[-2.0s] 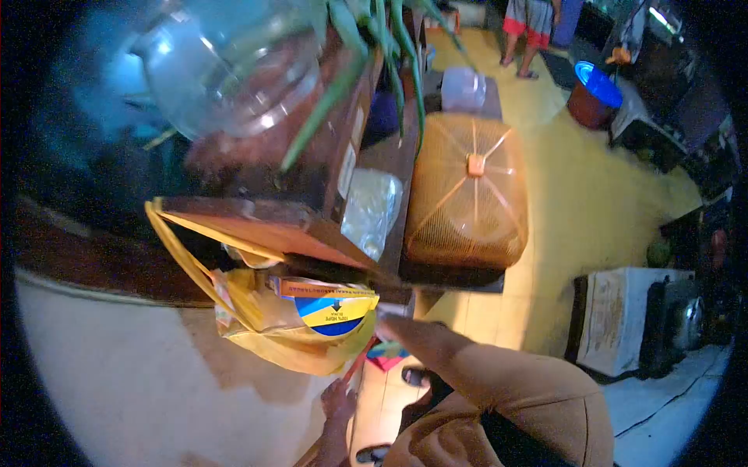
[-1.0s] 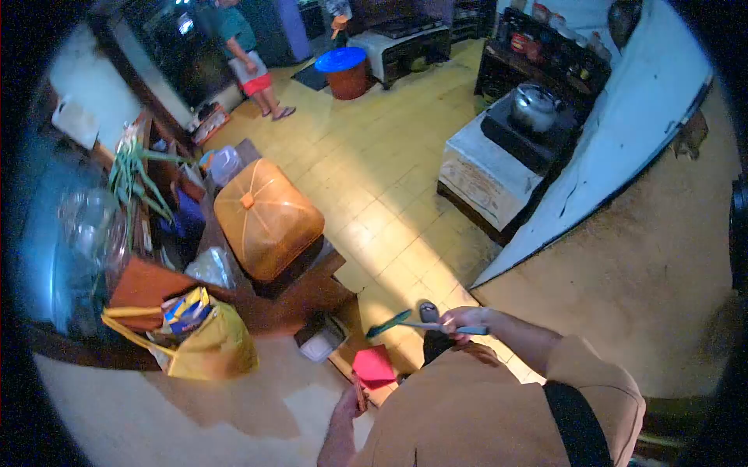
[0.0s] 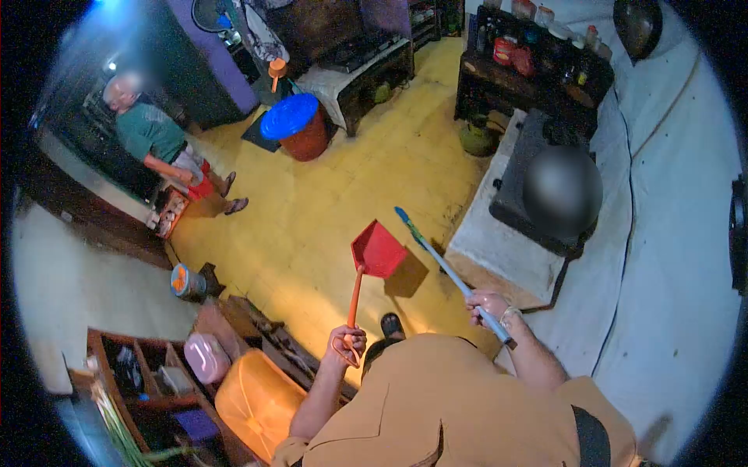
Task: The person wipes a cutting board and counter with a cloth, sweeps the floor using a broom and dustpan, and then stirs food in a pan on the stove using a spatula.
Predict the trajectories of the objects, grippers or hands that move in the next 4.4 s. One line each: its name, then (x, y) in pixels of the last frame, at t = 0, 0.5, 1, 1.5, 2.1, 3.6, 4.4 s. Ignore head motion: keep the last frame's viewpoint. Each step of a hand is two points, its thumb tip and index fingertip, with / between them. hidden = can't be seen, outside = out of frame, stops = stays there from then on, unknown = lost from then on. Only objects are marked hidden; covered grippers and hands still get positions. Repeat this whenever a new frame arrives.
red dustpan with orange handle: (375, 253) (360, 138) (371, 65) (414, 27) (439, 3) outside (501, 0)
blue and green broom: (444, 266) (446, 138) (431, 73) hidden hidden (506, 10) (518, 12)
left hand: (353, 330)/(352, 332) (331, 174)/(331, 176) (356, 84)/(358, 85) (398, 32)/(396, 31) (430, 6)/(430, 7) outside outside
right hand: (470, 305)/(473, 304) (456, 154)/(455, 158) (446, 90)/(445, 93) (456, 88)/(454, 90) (467, 31)/(466, 32) (500, 8)/(500, 9) (517, 13)/(517, 13)

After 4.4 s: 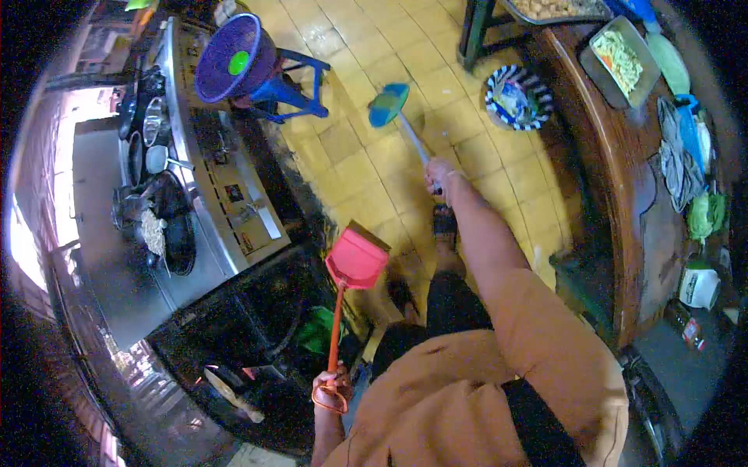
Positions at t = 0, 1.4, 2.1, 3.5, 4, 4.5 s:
red dustpan with orange handle: (355, 262) (394, 216) (408, 207) (422, 209) (436, 208) (442, 214)
blue and green broom: (411, 138) (526, 255) (524, 268) (546, 196) (560, 255) (536, 282)
left hand: (332, 373)/(339, 364) (311, 295)/(325, 289) (324, 288)/(331, 283) (335, 294)/(343, 289) (334, 278)/(343, 271) (341, 290)/(347, 279)
right hand: (427, 174)/(428, 177) (523, 309)/(519, 310) (509, 316)/(503, 316) (529, 230)/(526, 236) (530, 304)/(525, 303) (507, 312)/(504, 315)

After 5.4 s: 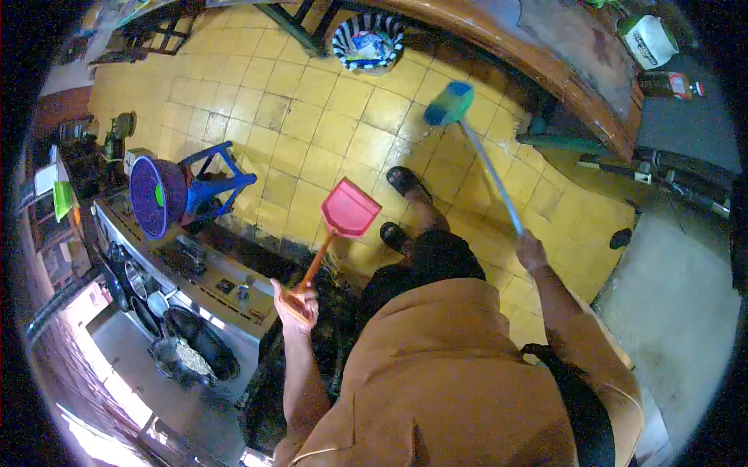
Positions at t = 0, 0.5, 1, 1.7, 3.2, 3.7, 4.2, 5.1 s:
red dustpan with orange handle: (348, 211) (350, 195) (356, 181) (353, 191) (328, 217) (316, 259) (339, 287) (353, 314)
blue and green broom: (486, 166) (473, 166) (409, 203) (470, 192) (412, 198) (368, 201) (369, 221) (384, 283)
left hand: (273, 280)/(308, 284) (285, 220)/(290, 220) (290, 203)/(293, 202) (281, 234)/(283, 229) (273, 279)/(271, 275) (301, 325)/(296, 322) (336, 352)/(335, 348) (337, 343)/(339, 340)
right hand: (519, 238)/(519, 233) (487, 210)/(492, 206) (447, 246)/(451, 247) (496, 270)/(496, 257) (458, 275)/(457, 263) (433, 233)/(431, 224) (422, 215)/(418, 209) (448, 299)/(444, 290)

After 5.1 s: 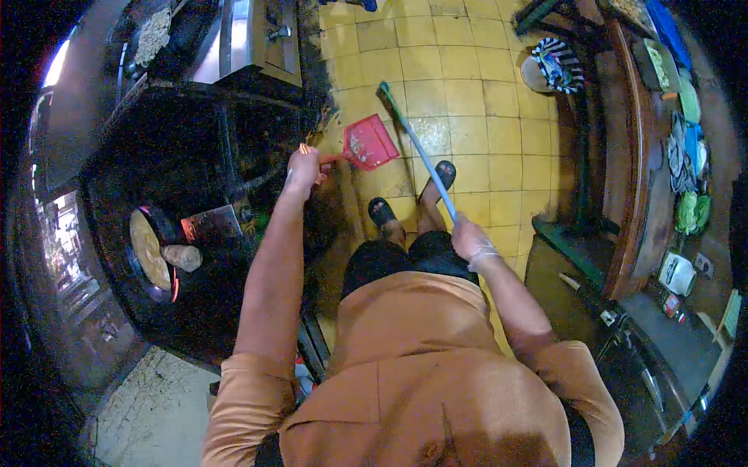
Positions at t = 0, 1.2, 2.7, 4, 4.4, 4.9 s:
red dustpan with orange handle: (367, 145) (391, 209) (413, 256) (429, 257) (426, 259) (416, 251)
blue and green broom: (423, 156) (431, 238) (462, 282) (520, 307) (489, 302) (436, 278)
left hand: (316, 150)/(317, 152) (326, 226)/(329, 225) (366, 244)/(366, 244) (367, 254)/(368, 250) (366, 257)/(368, 251) (362, 246)/(362, 237)
right hand: (456, 228)/(455, 219) (456, 285)/(450, 281) (451, 315)/(448, 316) (497, 336)/(497, 330) (476, 351)/(476, 347) (430, 317)/(429, 314)

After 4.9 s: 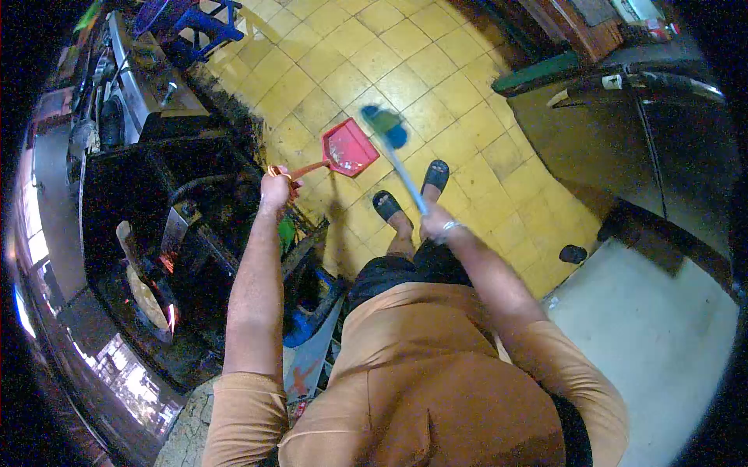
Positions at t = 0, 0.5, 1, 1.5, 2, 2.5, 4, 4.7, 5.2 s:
red dustpan with orange handle: (347, 149) (371, 157) (404, 169) (399, 154) (344, 71) (344, 26) (260, 14) (264, 2) outside
blue and green broom: (401, 170) (496, 192) (444, 214) (496, 190) (501, 83) (436, 37) (323, 6) outside outside
left hand: (288, 175)/(284, 168) (294, 192)/(294, 187) (358, 176)/(357, 177) (313, 190)/(310, 181) (277, 131)/(275, 126) (276, 72)/(274, 68) (222, 44)/(220, 42) (213, 47)/(217, 47) outside
right hand: (426, 216)/(425, 215) (510, 263)/(511, 252) (448, 260)/(448, 258) (503, 259)/(503, 246) (506, 142)/(509, 140) (456, 70)/(458, 75) (350, 19)/(354, 23) outside outside

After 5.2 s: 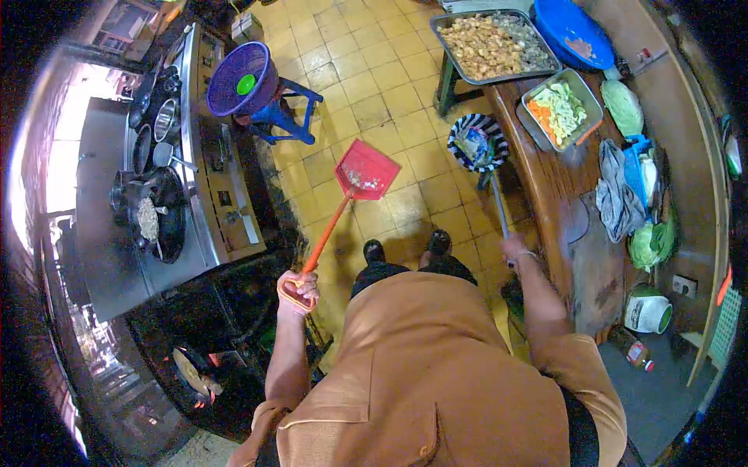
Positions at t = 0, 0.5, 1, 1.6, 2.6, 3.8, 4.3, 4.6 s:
red dustpan with orange handle: (365, 173) (413, 124) (475, 131) (474, 130) (442, 461) outside outside outside
blue and green broom: (500, 208) (481, 211) (495, 252) (461, 330) (401, 455) outside outside outside
left hand: (296, 275)/(309, 270) (320, 246)/(333, 227) (381, 250)/(383, 223) (340, 243)/(346, 219) (440, 439)/(434, 440) outside outside outside
right hand: (502, 242)/(501, 243) (487, 253)/(487, 253) (490, 300)/(492, 297) (426, 373)/(428, 371) (370, 451)/(372, 451) outside outside outside

